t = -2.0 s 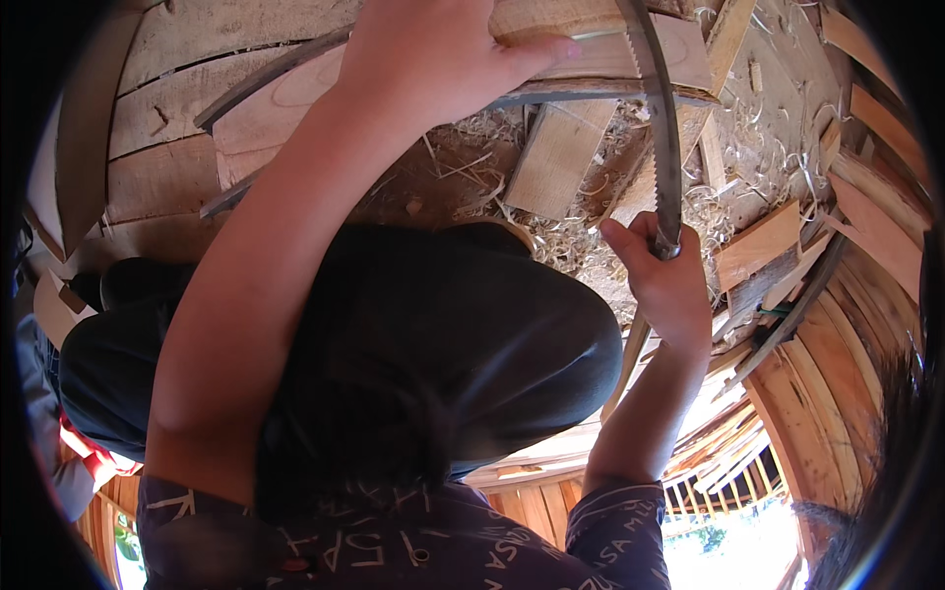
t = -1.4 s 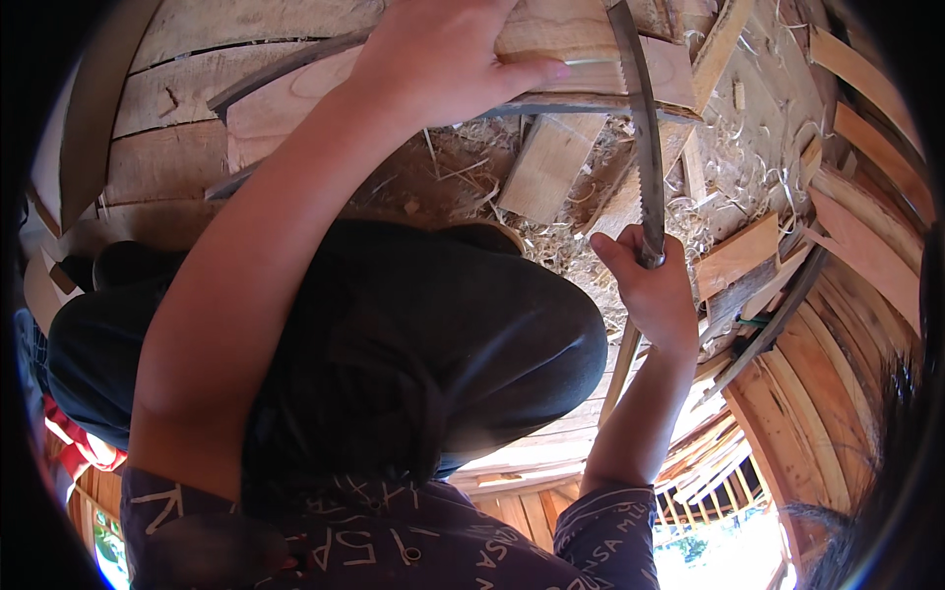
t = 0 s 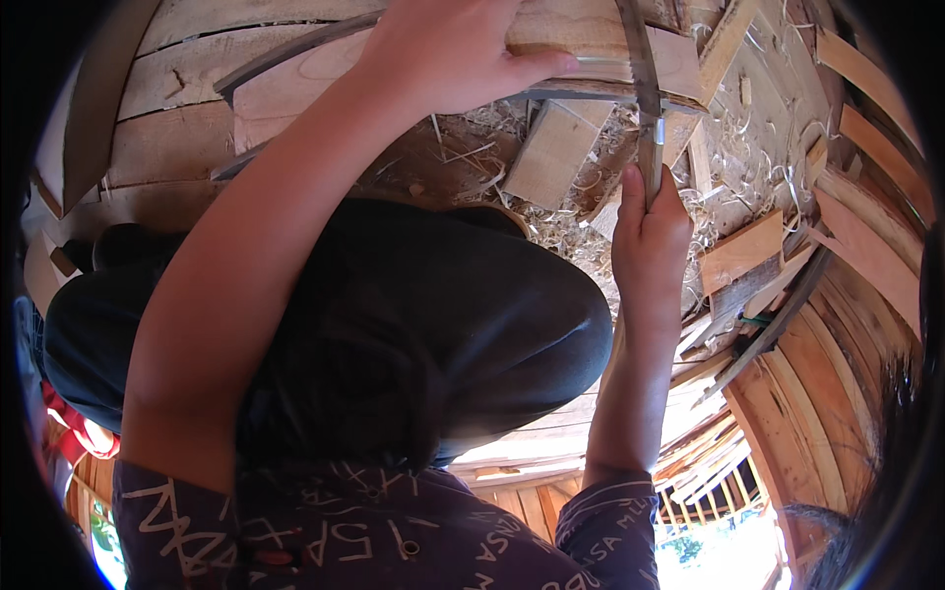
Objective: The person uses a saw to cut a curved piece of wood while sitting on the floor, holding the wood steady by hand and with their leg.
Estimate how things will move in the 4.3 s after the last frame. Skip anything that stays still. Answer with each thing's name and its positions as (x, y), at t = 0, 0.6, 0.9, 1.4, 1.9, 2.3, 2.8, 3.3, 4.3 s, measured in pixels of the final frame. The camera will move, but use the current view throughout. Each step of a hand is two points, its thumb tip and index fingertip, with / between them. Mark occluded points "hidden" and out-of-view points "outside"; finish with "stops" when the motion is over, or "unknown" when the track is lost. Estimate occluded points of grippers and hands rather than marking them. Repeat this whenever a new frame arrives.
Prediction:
hand saw with wooden handle: (651, 133) (651, 147) (656, 219) (660, 243) (653, 256) (655, 249) (658, 279) (663, 241) (657, 133)
left hand: (560, 56)/outside (555, 53)/outside (558, 60)/outside (559, 54)/outside (554, 61)/outside (552, 48)/outside (561, 77)/outside (557, 70)/outside (557, 63)/outside
right hand: (629, 171)/(629, 182) (626, 179)/(624, 192) (628, 240)/(625, 253) (631, 260)/(627, 272) (626, 270)/(623, 283) (628, 267)/(625, 275) (634, 282)/(630, 286) (631, 264)/(630, 267) (626, 186)/(621, 212)

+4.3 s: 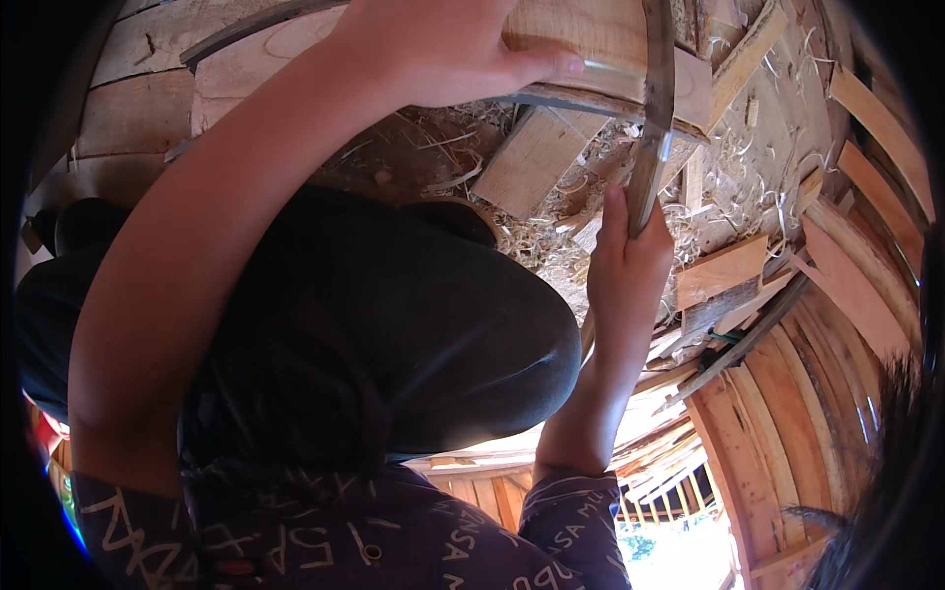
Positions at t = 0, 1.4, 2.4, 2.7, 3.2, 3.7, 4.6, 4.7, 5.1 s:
hand saw with wooden handle: (654, 145) (640, 272) (626, 177) (638, 254) (322, 352) outside (166, 582) (168, 589) outside
short wooden block: (549, 27) (564, 36) (554, 32) (565, 10) (155, 111) hidden hidden hidden hidden
left hand: (558, 56)/outside (559, 72)/outside (535, 74)/outside (501, 75)/outside unknown
right hand: (613, 196)/(603, 222) (598, 297)/(596, 295) (583, 242)/(580, 260) (581, 343)/(586, 356) (335, 431)/(410, 413) outside outside outside outside

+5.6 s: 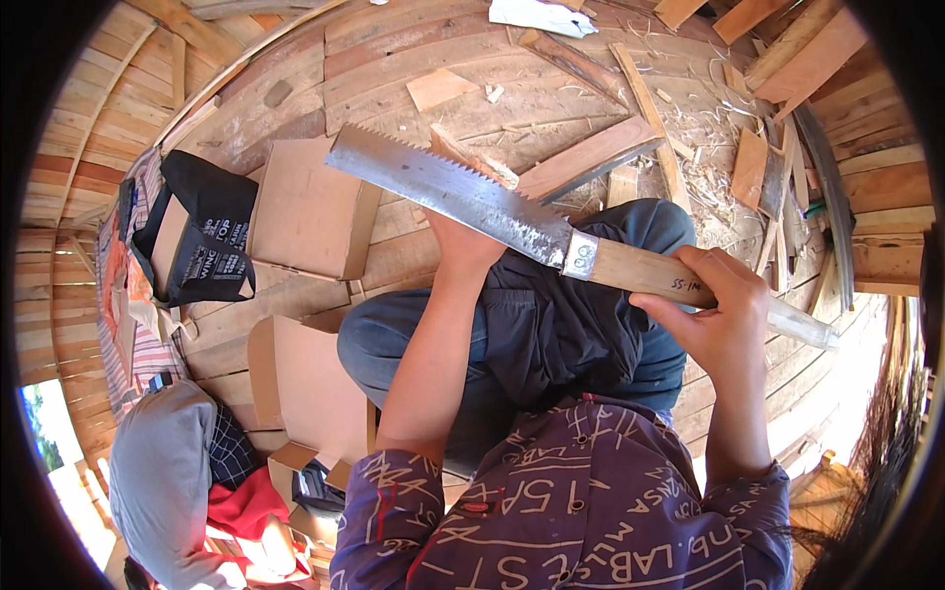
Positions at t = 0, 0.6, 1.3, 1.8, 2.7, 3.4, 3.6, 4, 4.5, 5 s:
hand saw with wooden handle: (580, 255) (608, 225) (585, 227) (630, 191) (658, 174) (652, 178) (659, 179) (679, 159) (653, 189) (654, 187)
short wooden block: (472, 162) (531, 186) (523, 198) (521, 184) (540, 188) (541, 178) (552, 172) (587, 155) stops
left hand: (512, 191)/(473, 167) (537, 223)/(503, 185) (529, 226)/(510, 188) (536, 211)/(507, 183) (551, 214)/(521, 178) (550, 201)/(520, 170) (561, 196)/(532, 163) (596, 177)/(572, 143) (608, 170)/(570, 130) (601, 161)/(563, 136)
right hand: (638, 300)/(680, 257) (636, 261)/(658, 259) (613, 260)/(645, 260) (657, 216)/(660, 251) (657, 224)/(667, 242) (660, 212)/(661, 240) (672, 214)/(665, 243) (684, 195)/(684, 208) (661, 217)/(665, 221) (663, 217)/(667, 222)

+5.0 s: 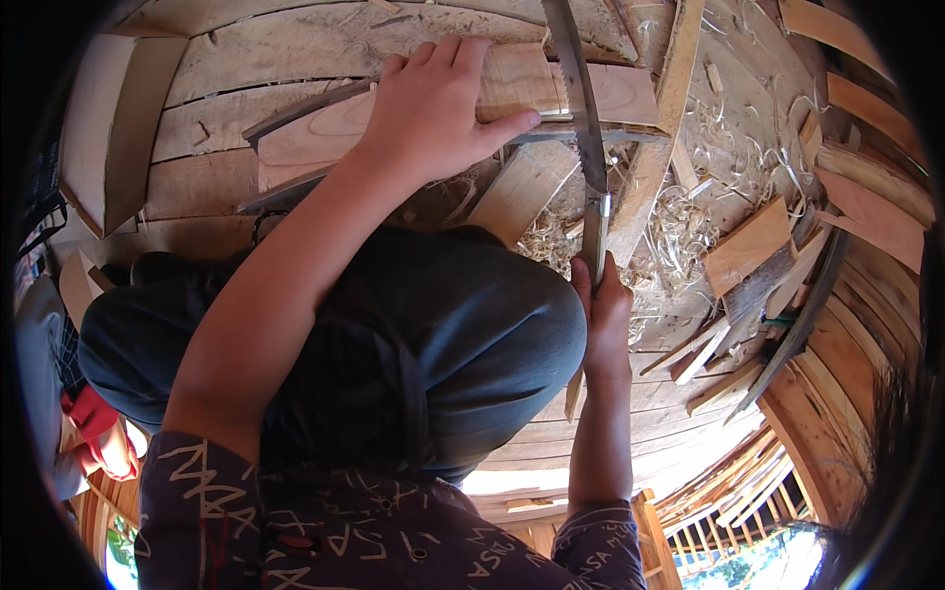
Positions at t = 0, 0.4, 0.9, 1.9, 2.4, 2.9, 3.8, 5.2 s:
hand saw with wooden handle: (596, 204) (598, 208) (594, 175) (587, 170) (581, 235) (588, 193) (572, 148) (493, 318)
short wooden block: (502, 81) (500, 82) (498, 74) (501, 86) (488, 68) (490, 68) (496, 77) (344, 231)
left hand: (524, 118)/(479, 42) (524, 117)/(472, 43) (530, 105)/(470, 40) (527, 118)/(483, 39) (516, 105)/(470, 31) (517, 109)/(470, 33) (521, 119)/(476, 45) (355, 296)/(289, 190)
right hand: (576, 261)/(578, 267) (577, 267)/(581, 274) (575, 242)/(582, 240) (574, 249)/(582, 238) (559, 294)/(568, 284) (581, 257)/(586, 253) (566, 224)/(573, 211) (551, 317)/(557, 310)

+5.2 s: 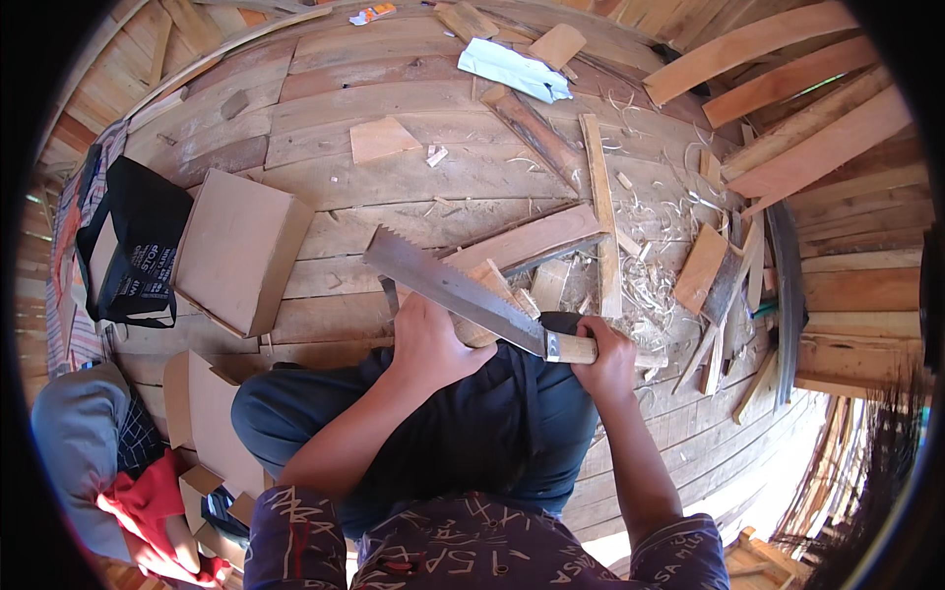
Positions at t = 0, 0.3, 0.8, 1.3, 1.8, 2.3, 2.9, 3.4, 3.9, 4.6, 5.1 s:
hand saw with wooden handle: (551, 347) (546, 379) (552, 399) (517, 369) (507, 350) (516, 347) (519, 348) (524, 347) (518, 317) (569, 259) (566, 250)
short wooden block: (478, 299) (491, 318) (501, 354) (473, 316) (452, 309) (457, 302) (459, 301) (446, 337) (440, 308) (516, 238) (515, 244)
left hand: (481, 340)/(457, 279) (492, 359)/(468, 287) (492, 384)/(494, 312) (483, 335)/(470, 285) (477, 341)/(448, 314) (474, 325)/(449, 313) (476, 337)/(454, 312) (476, 338)/(440, 311) (471, 321)/(417, 273) (529, 263)/(505, 212) (531, 257)/(504, 216)
right hand: (580, 334)/(581, 328) (573, 341)/(582, 358) (576, 344)/(582, 355) (562, 339)/(571, 344) (558, 343)/(566, 338) (568, 333)/(576, 343) (568, 332)/(578, 342) (568, 332)/(577, 341) (564, 329)/(574, 332) (588, 288)/(588, 323) (586, 279)/(587, 315)

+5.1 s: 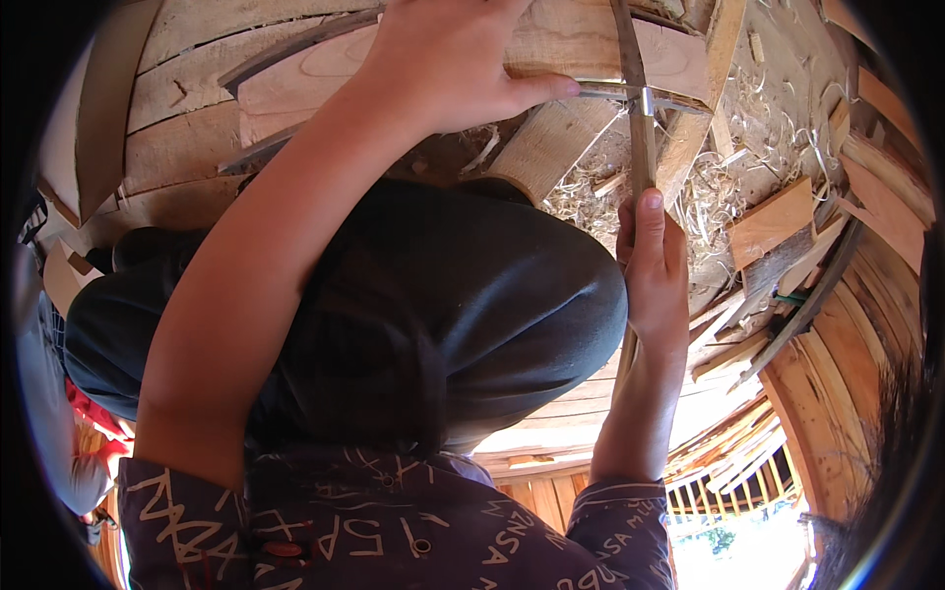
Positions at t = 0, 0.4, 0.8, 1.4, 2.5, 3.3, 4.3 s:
hand saw with wooden handle: (641, 100) (638, 60) (646, 82) (655, 133) (651, 89) (649, 86) (672, 143)
short wooden block: (539, 38) (544, 40) (550, 48) (563, 56) (567, 63) (573, 64) hidden
right hand: (656, 182)/(618, 230) (657, 144)/(621, 198) (655, 172)/(620, 217) (669, 227)/(626, 269) (653, 183)/(617, 219) (648, 184)/(622, 215) (652, 265)/(627, 307)

